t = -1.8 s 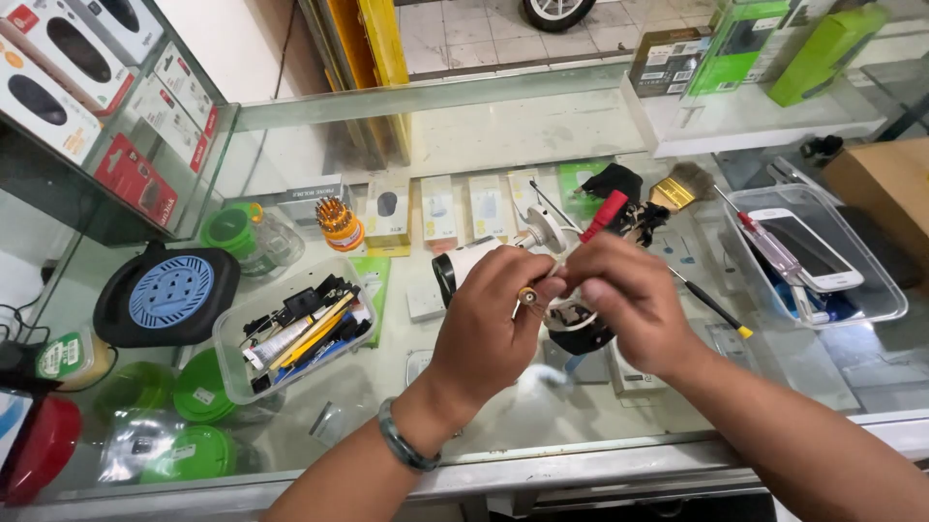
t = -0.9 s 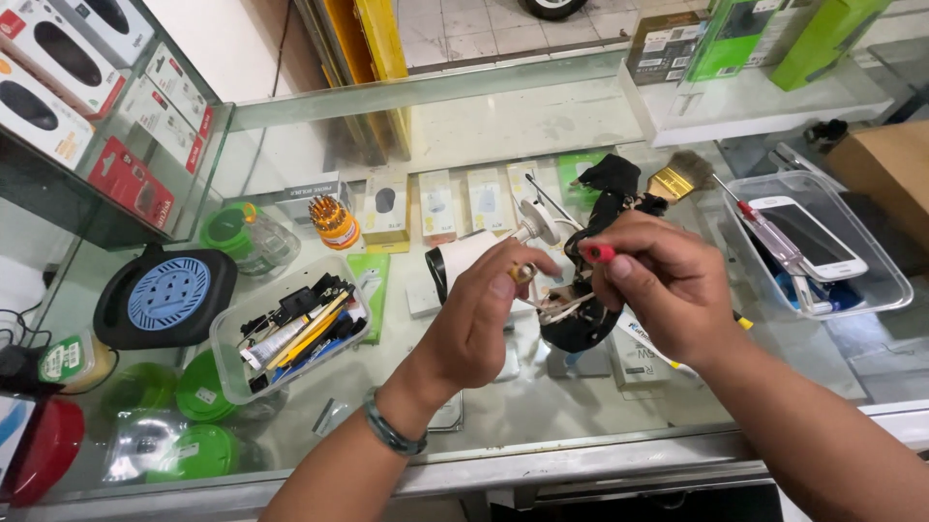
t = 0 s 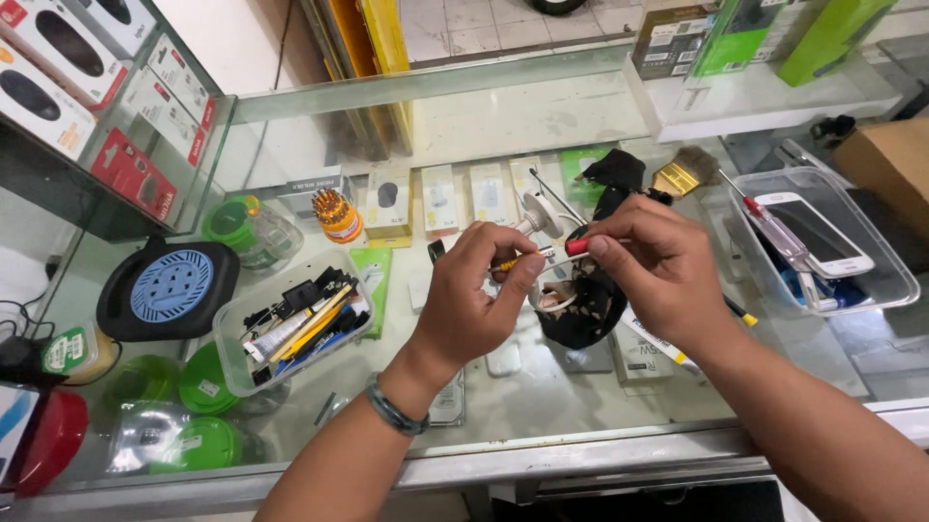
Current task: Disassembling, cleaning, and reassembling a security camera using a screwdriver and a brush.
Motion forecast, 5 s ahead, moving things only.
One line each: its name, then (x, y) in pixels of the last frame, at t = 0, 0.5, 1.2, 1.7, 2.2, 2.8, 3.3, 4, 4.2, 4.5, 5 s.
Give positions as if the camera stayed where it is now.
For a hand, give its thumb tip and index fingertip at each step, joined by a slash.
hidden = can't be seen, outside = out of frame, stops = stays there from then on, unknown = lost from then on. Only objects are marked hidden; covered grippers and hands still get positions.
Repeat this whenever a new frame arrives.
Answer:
white security camera with cable: (462, 246) (460, 246) (463, 243) (459, 241) (462, 239) (462, 239) (471, 241) (475, 241) (475, 240) (501, 245) (477, 235)
left hand: (537, 258)/(534, 251) (542, 257)/(542, 251) (540, 255)/(538, 248) (541, 253)/(539, 243) (543, 252)/(535, 239) (544, 261)/(551, 249) (546, 268)/(556, 260) (562, 291)/(563, 270) (564, 295)/(560, 273) (529, 262)/(517, 229) (548, 272)/(492, 290)
right hand: (590, 236)/(580, 239) (584, 246)/(578, 246) (582, 240)/(573, 242) (581, 241)/(572, 245) (577, 254)/(568, 246) (584, 253)/(576, 243) (579, 249)/(568, 243) (633, 254)/(612, 253) (635, 263)/(611, 256) (589, 261)/(565, 256) (551, 310)/(543, 319)

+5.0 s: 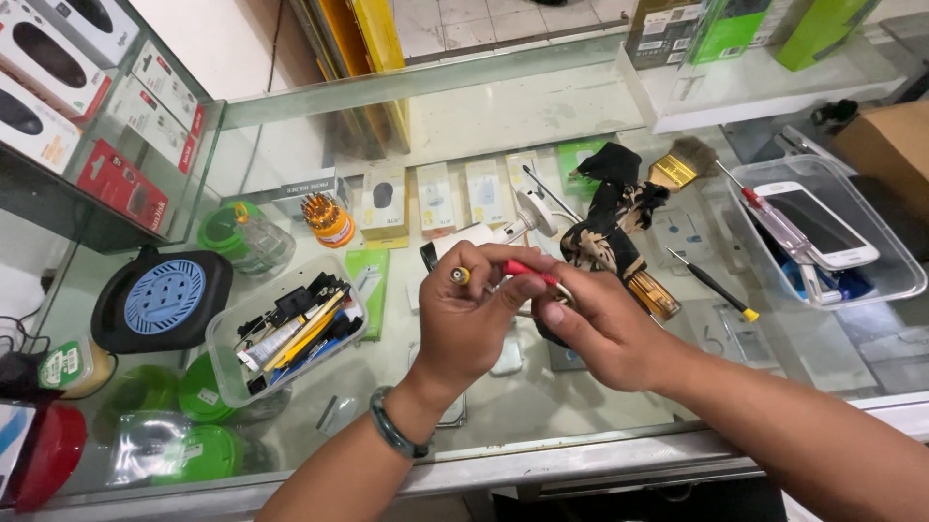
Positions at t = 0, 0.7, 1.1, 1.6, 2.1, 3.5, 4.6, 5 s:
white security camera with cable: (467, 241) (468, 244) (500, 243) (496, 246) (473, 245) (504, 247) (463, 244) (462, 243)
left hand: (540, 277)/(484, 297) (540, 272)/(499, 298) (458, 246)/(477, 267) (463, 252)/(488, 269) (529, 263)/(552, 252) (516, 253)/(539, 238) (534, 266)/(541, 239) (536, 261)/(549, 249)
right hand: (544, 315)/(537, 324) (558, 281)/(541, 317) (610, 238)/(566, 239) (582, 258)/(549, 254) (589, 261)/(573, 244) (581, 262)/(576, 245) (575, 265)/(574, 242) (573, 266)/(578, 246)

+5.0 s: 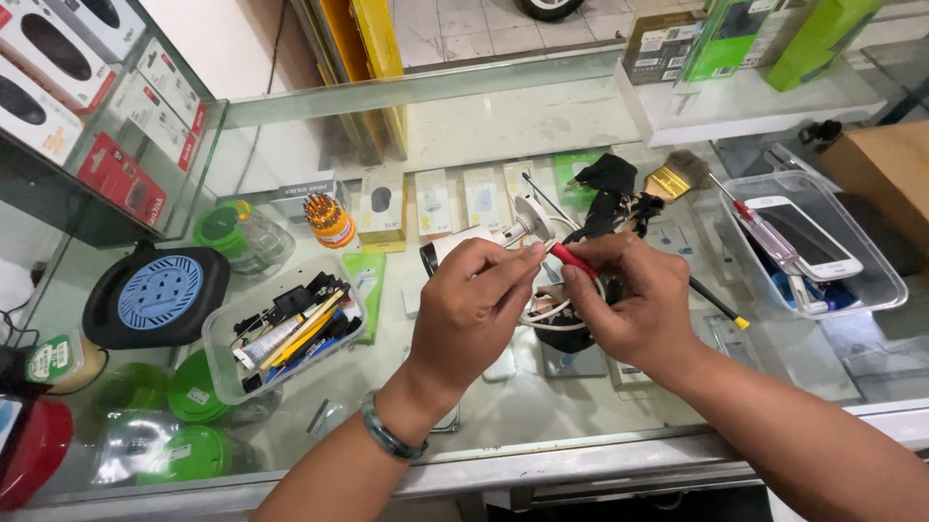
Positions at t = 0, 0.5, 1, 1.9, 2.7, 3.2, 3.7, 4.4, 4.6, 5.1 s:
white security camera with cable: (462, 244) (490, 240) (494, 240) (496, 241) (487, 250) (488, 251) (495, 258) (490, 256) (486, 257) (474, 262)
black patterned cloth: (602, 215) (602, 215) (602, 215) (602, 215) (602, 215) (589, 302) (600, 311) (611, 318) stops
left hand: (534, 262)/(547, 250) (529, 255)/(539, 240) (521, 256)/(533, 242) (522, 262)/(529, 248) (476, 227)/(467, 196) (494, 245)/(485, 236) (479, 235)/(477, 253) (502, 252)/(506, 254) (503, 259)/(508, 257) (489, 290)/(445, 237)
right hand: (569, 269)/(575, 249) (572, 241)/(566, 231) (569, 249)/(558, 240) (560, 255)/(556, 258) (599, 199)/(591, 191) (567, 264)/(568, 235) (564, 259)/(573, 234) (572, 249)/(577, 241) (574, 236)/(578, 235) (592, 241)/(591, 234)

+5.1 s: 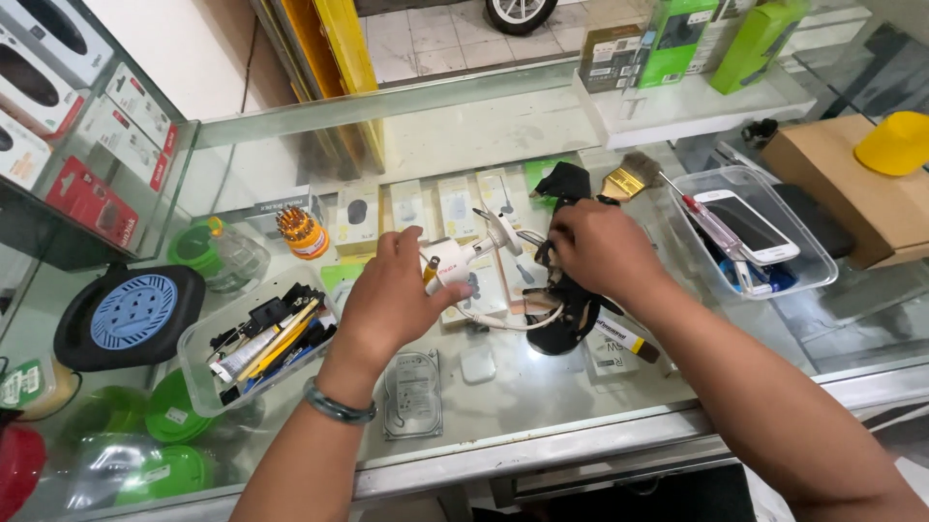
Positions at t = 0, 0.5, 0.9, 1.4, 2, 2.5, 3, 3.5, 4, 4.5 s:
white security camera with cable: (447, 261) (452, 268) (447, 217) (468, 211) (477, 231) (479, 239) stops
left hand: (461, 285)/(418, 238) (457, 322)/(431, 239) (457, 241)/(412, 186) (465, 252)/(419, 197) (459, 256)/(457, 193) (498, 267)/(467, 202) (500, 269)/(471, 214) (499, 270)/(463, 201) (502, 281)/(478, 214) (495, 277)/(468, 205)
right hand: (558, 236)/(557, 230) (551, 232)/(551, 226) (545, 213)/(541, 203) (567, 194)/(537, 189) (580, 213)/(549, 176) (541, 239)/(562, 184) (544, 240)/(559, 185) (546, 242)/(564, 185) (595, 239)/(552, 182) (586, 230)/(559, 183)

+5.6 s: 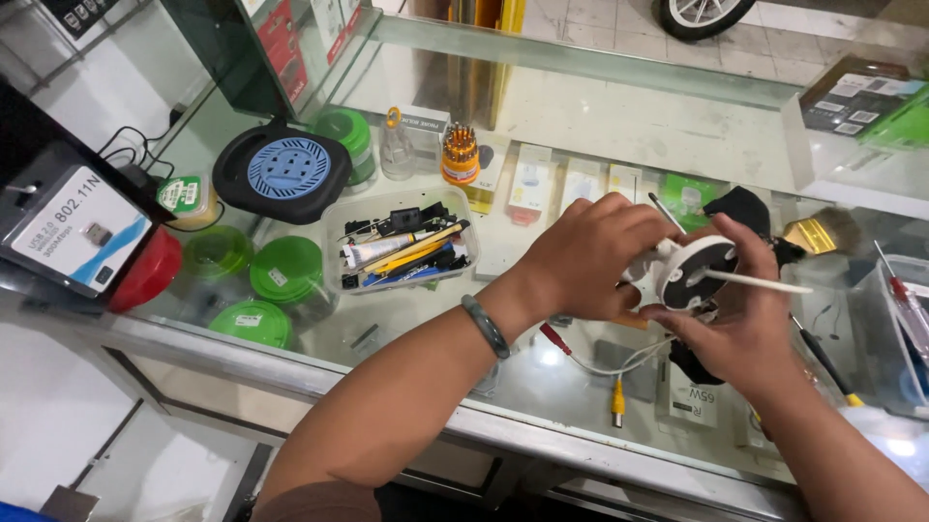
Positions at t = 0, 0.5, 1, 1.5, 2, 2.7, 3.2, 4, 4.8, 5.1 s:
white security camera with cable: (660, 273) (671, 276) (666, 272) (637, 311) (639, 308) (650, 300) (581, 211) (592, 225) (580, 227) (569, 222)
long amber-handled screwdriver: (666, 213) (666, 213) (666, 213) hidden hidden hidden (713, 264) (750, 225) (907, 287) (845, 216)
black patterned cloth: (718, 297) (718, 297) (718, 297) (718, 297) (718, 297) (718, 297) (722, 316) (730, 320) (753, 341) (753, 341)
left hand: (631, 301)/(676, 242) (692, 321)/(689, 266) (681, 299)/(680, 256) (672, 283)/(686, 283) (667, 269)/(678, 277) (685, 277)/(695, 258) (581, 156)/(584, 136) (603, 163)/(612, 164) (590, 158)/(601, 158) (567, 149)/(587, 139)
right hand: (650, 320)/(717, 220) (768, 275)/(718, 218) (727, 288)/(731, 217) (750, 265)/(727, 248) (728, 257)/(726, 224) (719, 270)/(746, 199) (737, 265)/(751, 240) (757, 258)/(751, 245) outside (836, 224)/(821, 233)

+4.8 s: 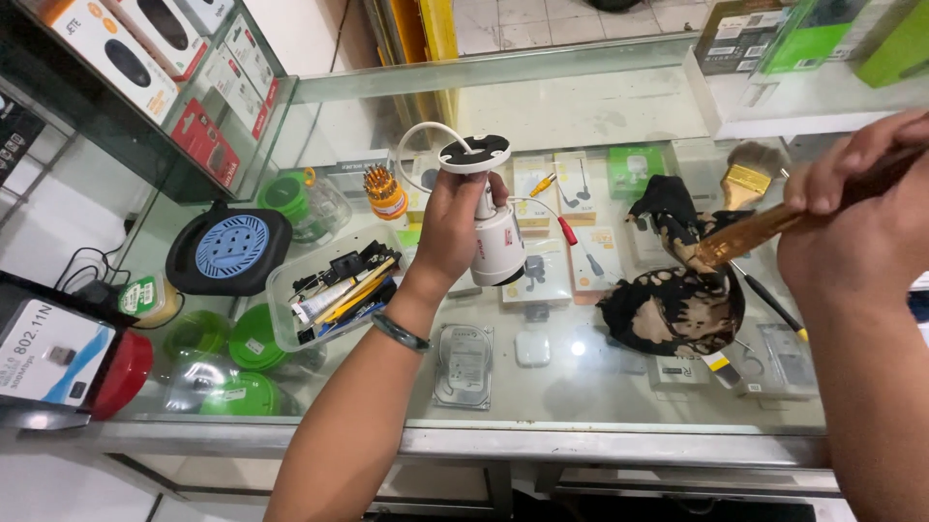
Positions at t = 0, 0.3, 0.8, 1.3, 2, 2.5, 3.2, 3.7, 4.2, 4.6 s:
white security camera with cable: (492, 235) (484, 232) (481, 232) (471, 232) (462, 232) (467, 236) (467, 236) (466, 234) (474, 228) (474, 225)
long amber-handled screwdriver: (784, 218) (722, 163) (650, 175) (595, 194) (586, 220) (593, 222) (586, 223) (587, 223) (587, 225) (595, 215)
left hand: (479, 172)/(493, 167) (459, 168)/(478, 153) (440, 151)/(468, 153) (449, 159)/(460, 178) (446, 165)/(461, 172) (448, 164)/(463, 175) (447, 165)/(463, 178) (450, 166)/(464, 180) (457, 174)/(472, 184) (455, 172)/(471, 184)
right hand: (917, 118)/(875, 153) (710, 174)/(703, 185) (676, 225)/(679, 187) (657, 239)/(660, 213) (645, 254)/(644, 221) (645, 254)/(645, 223) (640, 256)/(641, 224) (640, 257)/(641, 224) (649, 252)/(662, 258) (650, 234)/(687, 237)

